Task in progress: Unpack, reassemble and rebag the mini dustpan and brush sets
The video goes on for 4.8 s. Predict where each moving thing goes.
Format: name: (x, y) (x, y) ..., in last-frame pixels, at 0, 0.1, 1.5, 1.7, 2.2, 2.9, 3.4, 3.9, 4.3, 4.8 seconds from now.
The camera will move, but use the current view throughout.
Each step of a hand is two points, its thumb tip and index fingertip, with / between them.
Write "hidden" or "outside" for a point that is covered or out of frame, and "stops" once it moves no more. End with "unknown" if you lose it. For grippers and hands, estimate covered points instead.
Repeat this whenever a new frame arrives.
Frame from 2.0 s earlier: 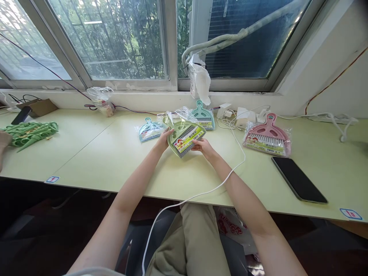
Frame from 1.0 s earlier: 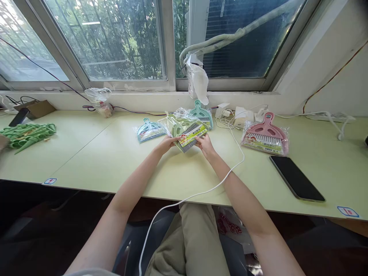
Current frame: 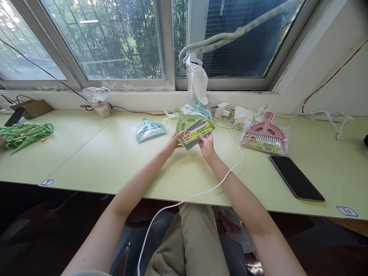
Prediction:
green dustpan and brush set in clear bag: (193, 129) (190, 129) (192, 132) (191, 133) (189, 129) (193, 127) (199, 122) (193, 125) (190, 127) (178, 124)
left hand: (184, 132)/(186, 133) (186, 136)/(184, 132) (190, 141)/(186, 129) (191, 142)/(187, 128) (185, 138)/(182, 130) (182, 130)/(183, 127) (189, 135)/(195, 134) (190, 136)/(187, 131) (186, 135)/(184, 128) (171, 132)/(171, 126)
right hand: (199, 135)/(204, 128) (198, 135)/(202, 129) (206, 131)/(204, 132) (207, 130)/(205, 132) (197, 134)/(200, 130) (200, 133)/(204, 129) (206, 129)/(209, 124) (201, 133)/(205, 127) (205, 129)/(201, 129) (203, 134)/(203, 124)

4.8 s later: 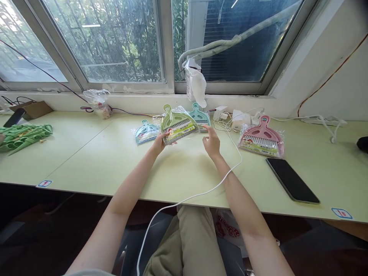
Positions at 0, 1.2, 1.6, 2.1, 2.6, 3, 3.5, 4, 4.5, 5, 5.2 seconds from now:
green dustpan and brush set in clear bag: (177, 126) (184, 137) (185, 135) (185, 131) (185, 132) (191, 128) (189, 128) (186, 129) stops
left hand: (170, 134)/(170, 129) (174, 142)/(175, 138) (177, 145)/(177, 135) (178, 145)/(177, 131) (180, 146)/(178, 131) (180, 140)/(177, 123) (178, 134)/(177, 124) (178, 136)/(175, 135) (182, 141)/(175, 133) (177, 136)/(172, 132) (178, 137)/(173, 134)
right hand: (202, 136)/(202, 126) (198, 135)/(197, 136) (200, 134)/(199, 136) (201, 134)/(205, 129) (201, 134)/(201, 129) (207, 134)/(206, 131) (204, 135)/(204, 131) (198, 134)/(201, 131) (194, 137)/(201, 132) (193, 137)/(196, 135) (194, 138)/(197, 135)

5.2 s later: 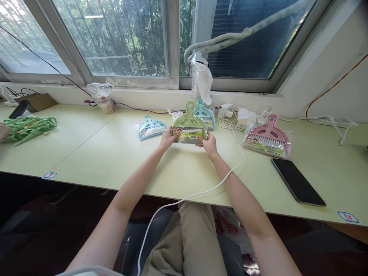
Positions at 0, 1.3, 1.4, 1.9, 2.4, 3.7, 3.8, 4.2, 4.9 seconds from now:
green dustpan and brush set in clear bag: (189, 128) (154, 131) stops
left hand: (181, 134)/(177, 130) (155, 131)/(150, 126) (161, 141)/(158, 134) (155, 137)/(156, 138) (155, 136)/(156, 137) (158, 133)/(159, 133) (158, 133)/(157, 130) (156, 132)/(157, 129) (160, 137)/(161, 133)
right hand: (198, 135)/(201, 132) (189, 144)/(187, 144) (189, 144)/(187, 145) (189, 144)/(187, 145) (189, 145)/(187, 145) (165, 137)/(160, 133) stops

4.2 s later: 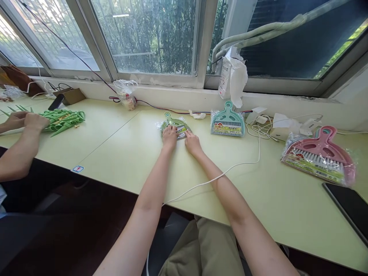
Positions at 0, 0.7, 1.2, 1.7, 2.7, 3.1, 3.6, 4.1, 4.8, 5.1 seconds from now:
left hand: (177, 133)/(178, 130) (181, 139)/(182, 135) (177, 140)/(178, 135) (177, 139)/(178, 134) (185, 138)/(185, 133) (185, 138)/(183, 131) (186, 139)/(183, 127) (186, 139)/(186, 131) (186, 139)/(187, 130) (186, 139)/(189, 130)
right hand: (187, 139)/(184, 132) (184, 138)/(182, 132) (184, 139)/(182, 131) (184, 138)/(182, 131) (188, 136)/(186, 131) (231, 132)/(233, 121) (239, 132)/(242, 133) (241, 133)/(244, 133) stops

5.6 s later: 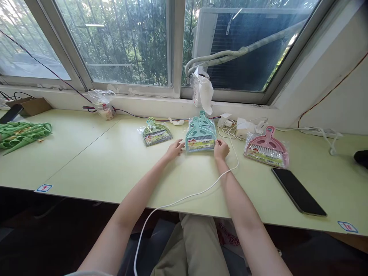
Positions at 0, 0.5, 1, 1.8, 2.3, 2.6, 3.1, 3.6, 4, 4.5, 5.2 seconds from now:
teal mini dustpan: (201, 137) (187, 137) (183, 134) (185, 134) (189, 134) (190, 136) (188, 142) (198, 137) (198, 138) (201, 137) (202, 137)
teal mini brush: (201, 138) (187, 138) (183, 135) (185, 135) (190, 135) (191, 136) (188, 142) (198, 138) (198, 139) (202, 138) (202, 138)
clear plastic bag: (201, 139) (188, 138) (185, 135) (188, 134) (194, 135) (193, 136) (173, 131) (154, 133) (150, 135) (176, 152) (171, 146)
yellow-green printed label card: (201, 144) (189, 146) (187, 143) (190, 142) (195, 143) (196, 143) (196, 145) (204, 142) stops
left hand: (184, 144)/(185, 141) (179, 139)/(178, 136) (176, 136)/(173, 132) (177, 137)/(173, 131) (181, 139)/(179, 134) (174, 133)/(178, 136) (154, 134)/(158, 135) (138, 134)/(138, 133) (131, 132)/(133, 129) (160, 141)/(162, 143) (155, 137)/(158, 138)
right hand: (219, 141)/(217, 140) (203, 141)/(203, 135) (190, 148)/(188, 150) (197, 142)/(200, 143) (195, 141)/(198, 143) (195, 141)/(199, 141) (195, 142)/(198, 139) (204, 142)/(207, 139) (205, 142)/(207, 139) stops

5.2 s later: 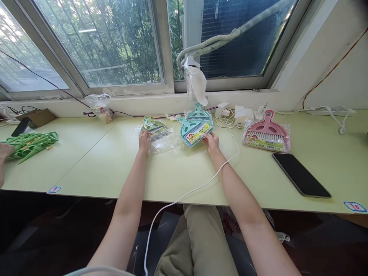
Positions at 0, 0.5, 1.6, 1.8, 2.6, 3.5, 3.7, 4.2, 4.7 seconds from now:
teal mini dustpan: (194, 130) (194, 130) (186, 132) (185, 132) (184, 137) (187, 134) (185, 135) (175, 132) (179, 152)
teal mini brush: (195, 130) (195, 131) (187, 133) (186, 133) (185, 140) (189, 137) (188, 140) (190, 142) (205, 149)
clear plastic bag: (162, 140) (149, 135) stops
yellow-green printed label card: (199, 133) (200, 134) (194, 134) (196, 130) hidden (229, 138) stops
left hand: (151, 135)/(154, 136) (140, 131)/(135, 127) (177, 134)/(174, 148) (177, 133)/(177, 138) (172, 132)/(172, 138) (183, 139)/(182, 138) (183, 139)/(182, 139) (164, 128)/(166, 136) (175, 138)/(167, 145)

